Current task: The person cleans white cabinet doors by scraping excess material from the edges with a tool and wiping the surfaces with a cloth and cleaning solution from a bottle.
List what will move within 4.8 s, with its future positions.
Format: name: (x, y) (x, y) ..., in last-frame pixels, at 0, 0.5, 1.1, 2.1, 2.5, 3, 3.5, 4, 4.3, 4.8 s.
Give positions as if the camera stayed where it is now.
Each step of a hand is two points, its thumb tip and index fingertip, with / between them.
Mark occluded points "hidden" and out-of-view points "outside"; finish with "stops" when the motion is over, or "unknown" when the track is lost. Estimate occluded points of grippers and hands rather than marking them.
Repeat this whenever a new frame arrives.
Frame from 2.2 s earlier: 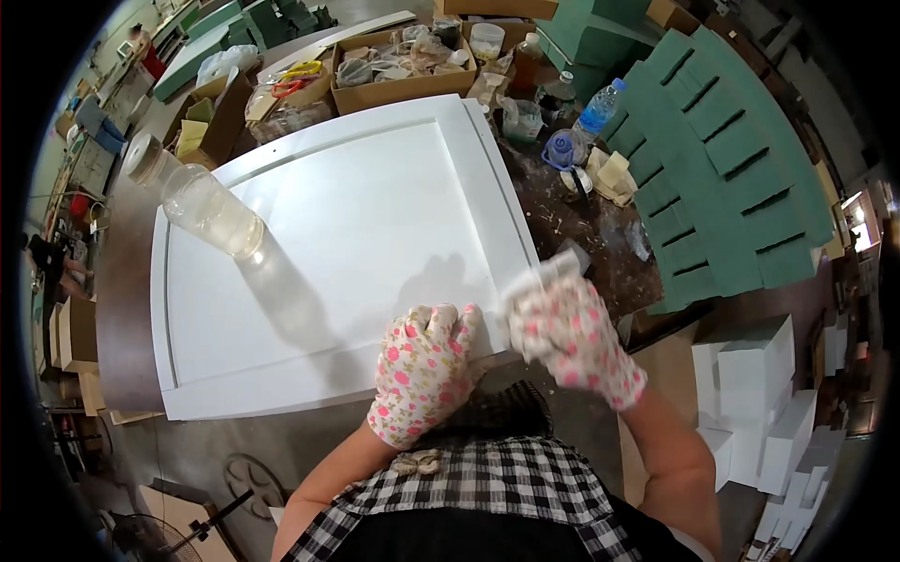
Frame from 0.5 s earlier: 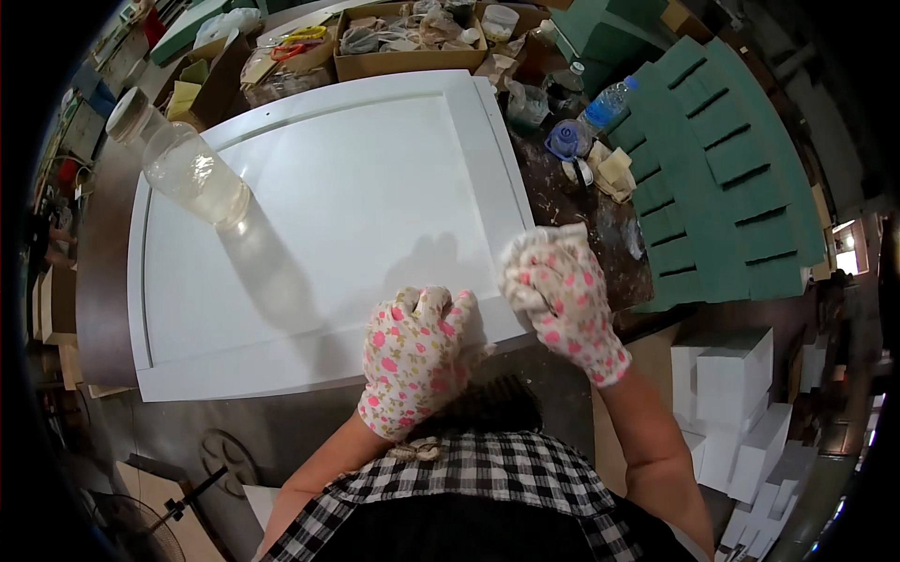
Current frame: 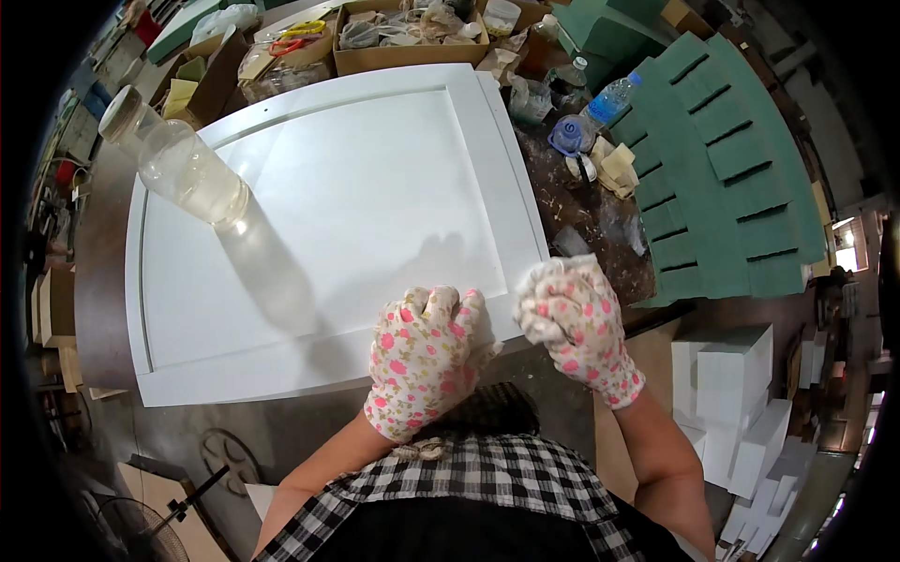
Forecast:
white cleaning cloth: (553, 285) (539, 255) (536, 282) (557, 247) (531, 284) (200, 336) (171, 340) (174, 343) (330, 338) (373, 329)
left hand: (486, 347)/(475, 301) (486, 343)/(470, 296) (479, 336)/(465, 296) (474, 337)/(460, 290) (147, 297)/(131, 267) (149, 301)/(139, 253) (152, 295)/(132, 250) (154, 295)/(136, 250) (150, 299)/(135, 254) (139, 304)/(133, 260)
right hand: (533, 320)/(527, 309) (524, 279)/(519, 264) (536, 343)/(521, 316) (533, 301)/(520, 267) (488, 331)/(477, 298) (209, 388)/(178, 368) (206, 412)/(181, 407) (199, 415)/(179, 406) (322, 400)/(316, 391) (348, 359)/(350, 325)

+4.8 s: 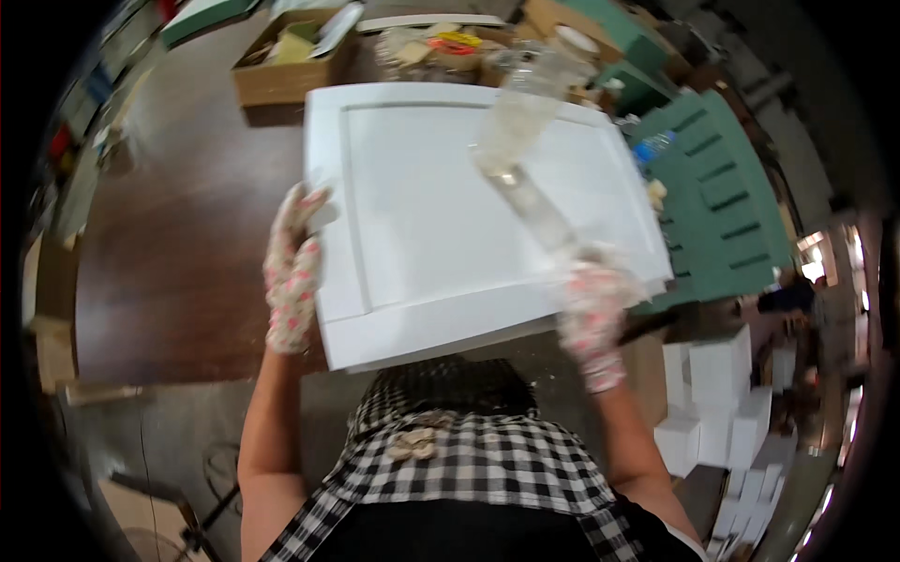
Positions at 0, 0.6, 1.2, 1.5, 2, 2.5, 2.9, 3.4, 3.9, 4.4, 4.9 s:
clear plastic bottle with white cap: (527, 107) (527, 107) (527, 107) (527, 107) (527, 107) (527, 107) (612, 138) (242, 113) (268, 222) (262, 217) (262, 217)
white cleaning cloth: (602, 277) (673, 274) (605, 123) (480, 97) (611, 134) (658, 214) (584, 193) (566, 161) (565, 167) (363, 171) (372, 127)
white cabinet door: (478, 211) (496, 222) (478, 216) (490, 214) stops
left hand: (321, 239)/(304, 186) (307, 244)/(288, 191) (322, 161)/(293, 138) (329, 163)/(299, 141) (308, 168)/(284, 134) (460, 155)/(422, 54) (583, 187)/(573, 98) (287, 132)/(244, 102) (284, 246)/(242, 233) (383, 307)/(321, 254) (388, 311)/(318, 256)
right hand: (572, 304)/(573, 279) (678, 264)/(676, 256) (569, 107)/(565, 106) (458, 105)/(444, 90) (600, 153)/(592, 135) (675, 218)/(665, 213) (588, 190)/(572, 192) (560, 178)/(551, 162) (558, 185)/(555, 165) (333, 234)/(308, 214) (371, 104)/(355, 89)

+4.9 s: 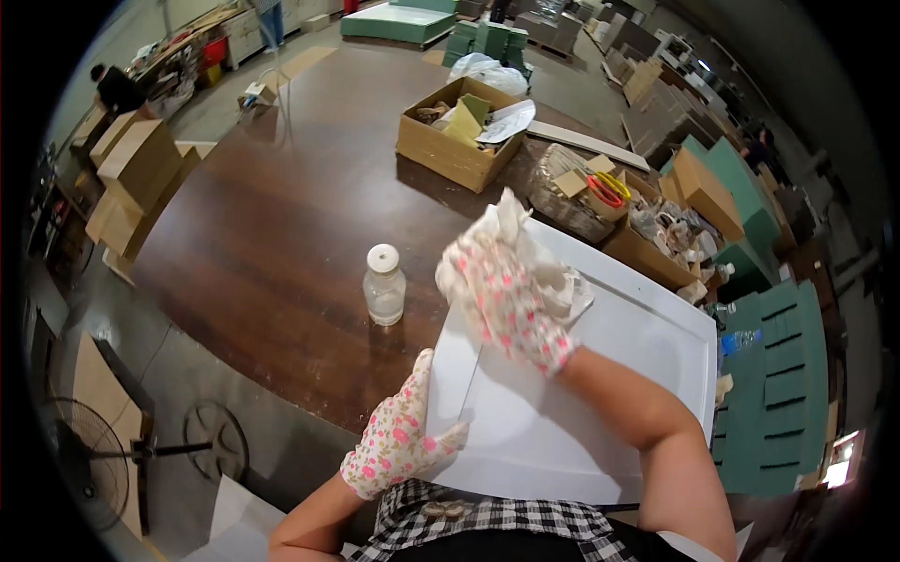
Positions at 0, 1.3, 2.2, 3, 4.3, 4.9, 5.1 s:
white cleaning cloth: (520, 260) (728, 357) (795, 368) (751, 402) (626, 328) (619, 331) (532, 347)
white cabinet door: (584, 372) (603, 372) (674, 234) (594, 382) (258, 267) stops
left hand: (463, 429)/(425, 353) (478, 323)/(486, 294) (408, 110)/(400, 58) (447, 398)/(451, 351) (208, 374)/(212, 362) (434, 383)/(396, 303) (479, 409)/(448, 332)
right hand: (528, 236)/(521, 217) (728, 356)/(723, 349) (824, 370)/(825, 349) (752, 376)/(750, 358) (662, 316)/(641, 296) (665, 316)/(651, 300) (511, 386)/(496, 355)

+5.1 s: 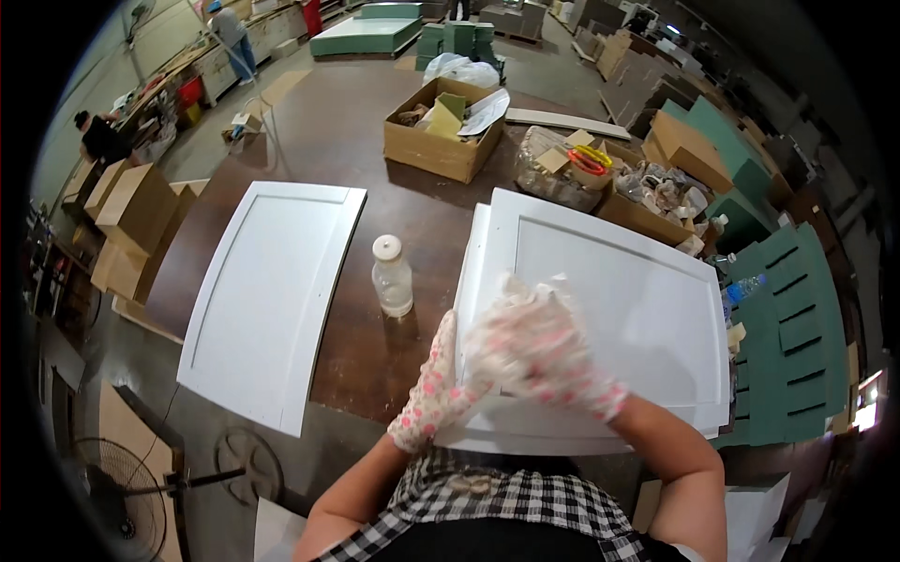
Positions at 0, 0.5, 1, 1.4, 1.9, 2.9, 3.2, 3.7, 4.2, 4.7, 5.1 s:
white cleaning cloth: (532, 312) (534, 211) (678, 262) (649, 262) (700, 284) (711, 405) (704, 422) (670, 416) (606, 422) (609, 418) (557, 429)
white cabinet door: (607, 323) (607, 323) (607, 323) (592, 349) (601, 351) (591, 351) (593, 345) (568, 332) (577, 331) (586, 333) (601, 332)
left hand: (492, 380)/(454, 314) (475, 388)/(463, 328) (477, 350)/(473, 291) (588, 259)/(579, 221) (583, 253)/(579, 225) (585, 255)/(571, 226) (586, 253)/(579, 226) (612, 256)/(584, 240) (615, 257)/(594, 238) (499, 254)/(501, 223) (505, 255)/(507, 222)
right hand: (518, 352)/(500, 325) (508, 195)/(508, 190) (662, 251)/(659, 243) (636, 250)/(630, 243) (688, 296)/(687, 289) (699, 435)/(692, 420) (686, 448)/(686, 434) (629, 440)/(630, 416) (557, 449)/(568, 416) (543, 454)/(552, 419) (489, 473)/(480, 445)

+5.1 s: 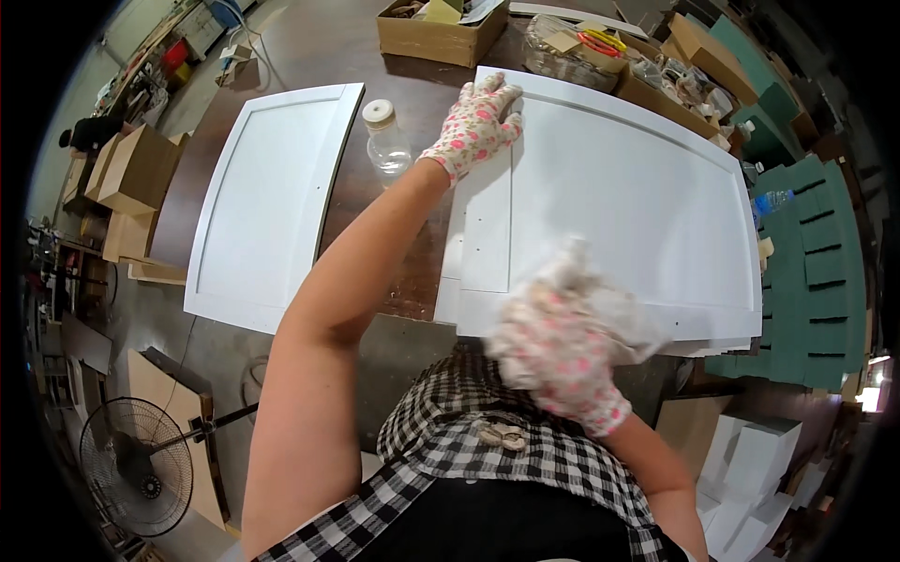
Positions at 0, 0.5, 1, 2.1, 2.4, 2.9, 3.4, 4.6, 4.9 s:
white cleaning cloth: (584, 309) (629, 306) (745, 334) (697, 287) (718, 297) (743, 252) (513, 173) (548, 246) (498, 256)
white cabinet door: (626, 218) (608, 227) (602, 221) (606, 203) (590, 206) stops
left hand: (514, 121)/(514, 90) (503, 119)/(508, 88) (489, 114)/(499, 83) (611, 340)/(603, 295) (595, 343)/(590, 291) (611, 349)/(611, 304) (624, 350)/(622, 309) (628, 326)/(628, 300) (628, 325)/(621, 303)
right hand: (506, 365)/(494, 328) (574, 336)/(578, 298) (769, 316)/(767, 306) (648, 327)/(642, 295) (687, 323)/(691, 295) (733, 252)/(735, 228) (478, 238)/(437, 214) (541, 299)/(506, 288) (487, 311)/(449, 306)

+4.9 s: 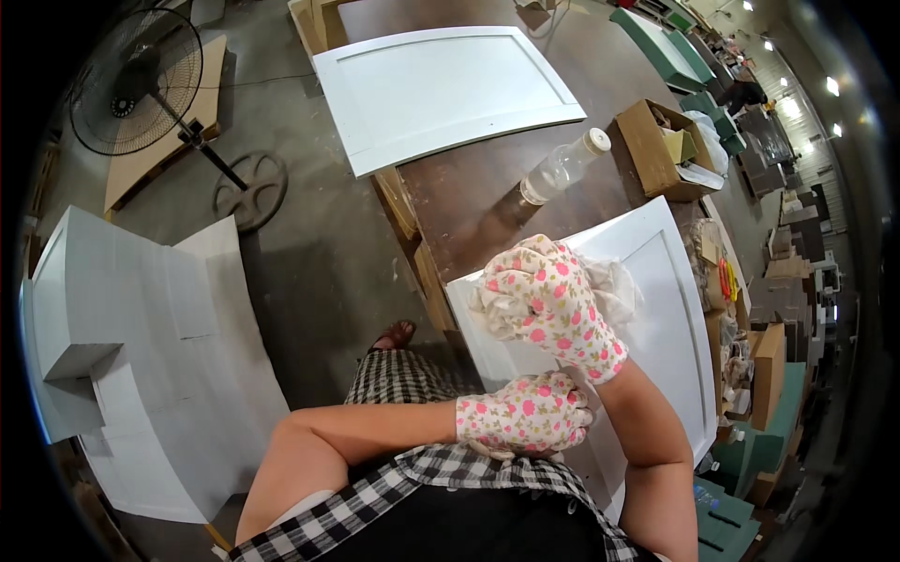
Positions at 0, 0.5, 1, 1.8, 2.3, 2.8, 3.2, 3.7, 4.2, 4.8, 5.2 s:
clear plastic bottle with white cap: (561, 169) (561, 169) (561, 169) (561, 169) (561, 169) (561, 169) (561, 169) (563, 163) (610, 183) (561, 180) (525, 173)
white cleaning cloth: (562, 292) (574, 275) (577, 273) (577, 300) (580, 303) (620, 293) (637, 303) (682, 296) (631, 267) (633, 271) (585, 304)
left hand: (559, 436)/(571, 418) (567, 439)/(573, 423) (570, 441)/(577, 426) (565, 438)/(582, 429) (565, 441)/(587, 430) (557, 415)/(573, 404) (520, 192)/(512, 143) (545, 197)/(554, 161) (551, 156)/(587, 129) (541, 204)/(547, 163) (527, 212)/(515, 162)
right hand: (511, 313)/(498, 280) (514, 290)/(502, 259) (525, 287)/(515, 258) (520, 323)/(513, 295) (517, 322)/(511, 296) (565, 257)/(566, 232) (579, 262)/(577, 230) (649, 235)/(649, 217) (639, 224)/(635, 218) (636, 231)/(627, 224) (506, 306)/(502, 295)

